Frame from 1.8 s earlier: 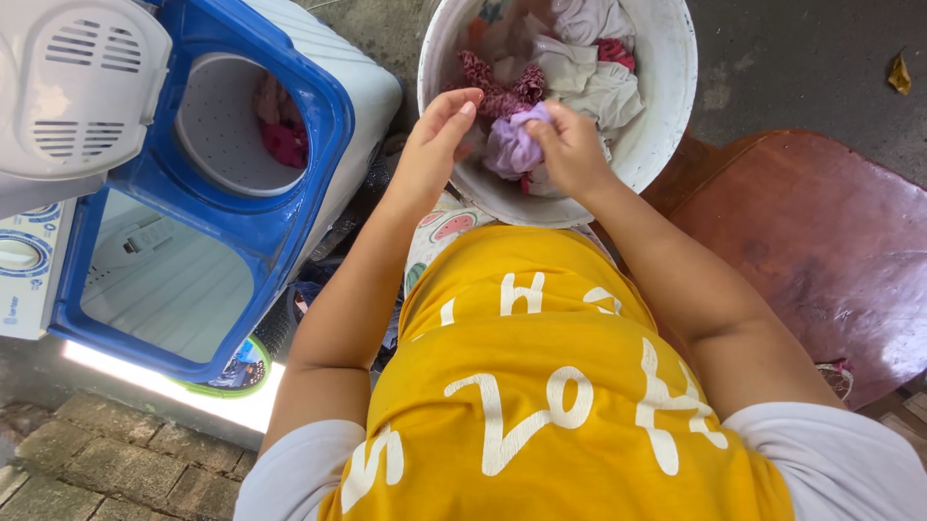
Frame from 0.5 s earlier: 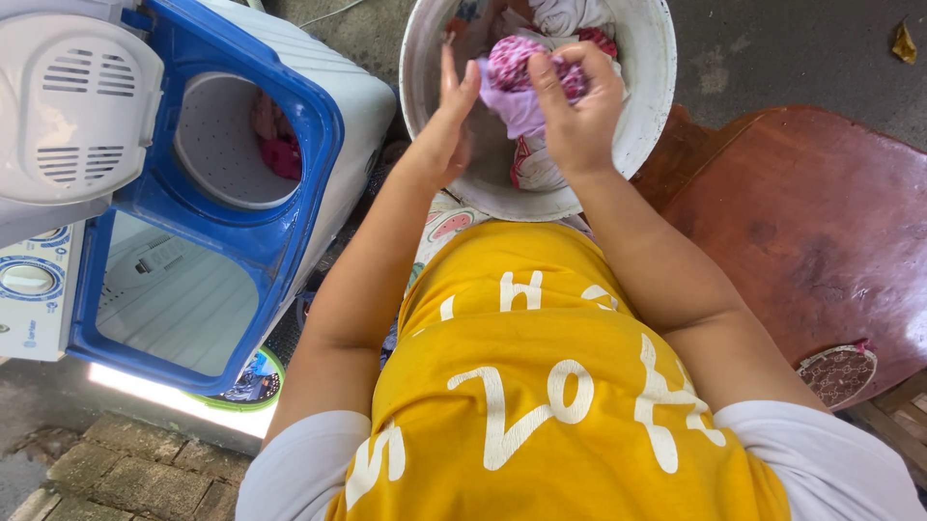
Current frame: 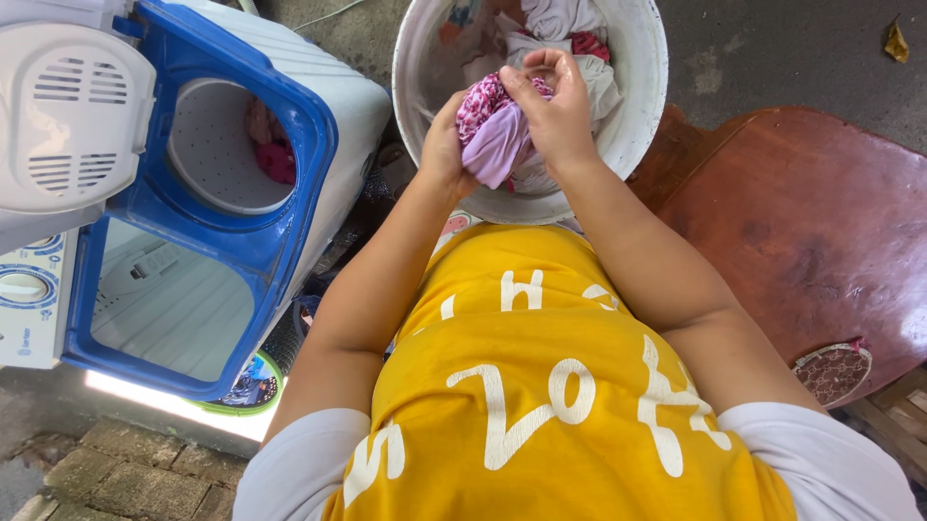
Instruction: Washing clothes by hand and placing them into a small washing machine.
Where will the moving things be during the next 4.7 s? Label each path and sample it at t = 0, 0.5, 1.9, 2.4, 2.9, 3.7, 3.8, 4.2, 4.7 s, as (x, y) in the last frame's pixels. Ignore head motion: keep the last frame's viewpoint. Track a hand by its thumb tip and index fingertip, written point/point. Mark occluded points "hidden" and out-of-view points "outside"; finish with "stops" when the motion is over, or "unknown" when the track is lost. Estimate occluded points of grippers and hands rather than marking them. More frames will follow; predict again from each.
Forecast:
pink patterned and lilac clothes bunch: (497, 123) (502, 106) (527, 118) (553, 161) (513, 109) (251, 167) (258, 168) (349, 159) (272, 143)
left hand: (469, 89)/(499, 90) (442, 74)/(470, 73) (531, 100)/(512, 108) (569, 173)/(566, 158) (536, 118)/(506, 79) (268, 187)/(238, 157) (278, 190)/(256, 162) (360, 201)/(372, 182) (346, 143)/(348, 129)
right hand: (515, 72)/(522, 69) (524, 68)/(520, 60) (560, 68)/(548, 80) (520, 97)/(520, 116) (540, 62)/(509, 78) (269, 170)/(240, 114) (283, 173)/(263, 122) (356, 162)/(356, 146) (419, 83)/(411, 76)

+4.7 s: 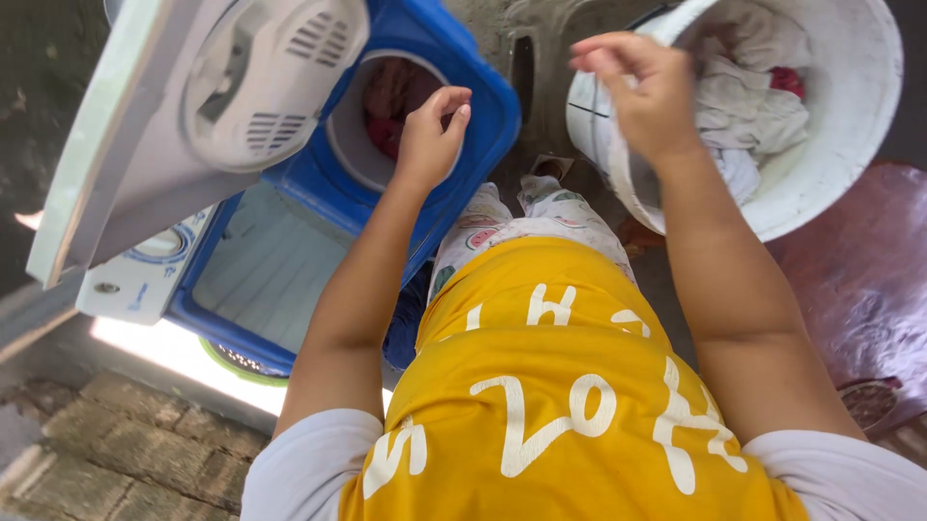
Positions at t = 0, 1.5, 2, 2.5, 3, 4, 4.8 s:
white garment with pink print: (746, 109) (649, 99) (748, 67) (649, 97) (711, 95) (734, 96) (803, 125)
left hand: (469, 110)/(470, 97) (589, 149)/(585, 136) (736, 92)/(713, 100) (669, 71)/(649, 67) (672, 56)/(688, 69) (712, 80)/(700, 78) (760, 165)/(781, 135)
right hand: (595, 58)/(584, 50) (687, 101)/(670, 87) (704, 117)/(748, 40) (662, 79)/(661, 59) (737, 65)/(711, 59) (766, 62)/(721, 78) (766, 85)/(713, 86)

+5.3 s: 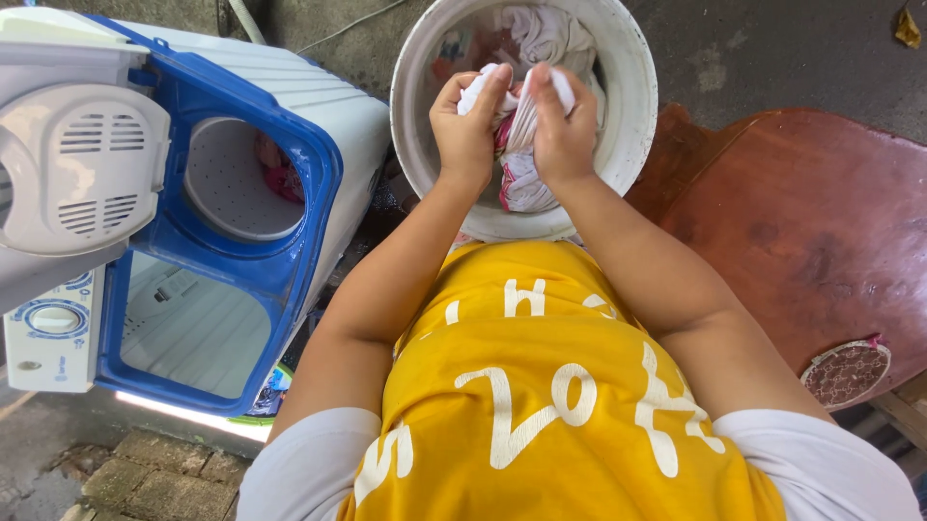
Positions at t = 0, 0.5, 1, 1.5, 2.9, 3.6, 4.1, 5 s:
white garment with pink print: (514, 104) (533, 124) (444, 157) (258, 189) (269, 139) stops
white garment with maroon pattern: (547, 35) (547, 35) (547, 35) (547, 35) (547, 35) (519, 49) (521, 49) (508, 59)
left hand: (498, 78)/(496, 79) (544, 138)/(528, 124) (427, 141)/(420, 139) (278, 199)/(255, 170) (488, 128)/(488, 84) (507, 103)/(501, 94) (486, 97)/(459, 87) (494, 90)/(475, 58)
right hand: (542, 76)/(527, 93) (539, 76)/(536, 92) (454, 103)/(448, 132) (289, 167)/(305, 155) (548, 70)/(580, 0) (549, 23)/(565, 35) (570, 41)/(579, 36) (523, 74)/(528, 47)

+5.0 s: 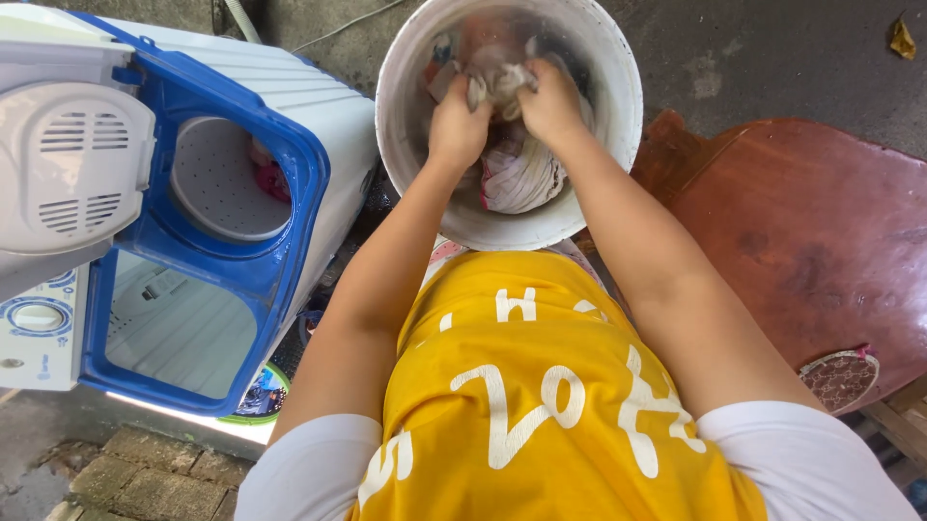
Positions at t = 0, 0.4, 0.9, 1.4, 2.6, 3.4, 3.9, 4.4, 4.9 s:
white garment with maroon pattern: (503, 84) (484, 97) (472, 129) (492, 142) (522, 141) (528, 160) (332, 184) (220, 262) (226, 257)
left hand: (489, 112)/(470, 79) (517, 114)/(496, 116) (434, 100)/(462, 114) (445, 118)/(466, 122) (508, 136)/(495, 135) (533, 189)/(525, 175) (322, 171)/(327, 143) (251, 234)/(250, 211) (249, 235)/(254, 217)
right hand: (518, 96)/(523, 69) (484, 128)/(487, 75) (471, 144)/(477, 123) (520, 96)/(519, 100) (535, 84)/(492, 109) (520, 126)/(501, 141) (408, 124)/(413, 89) (285, 201)/(293, 192) (285, 209)/(297, 203)

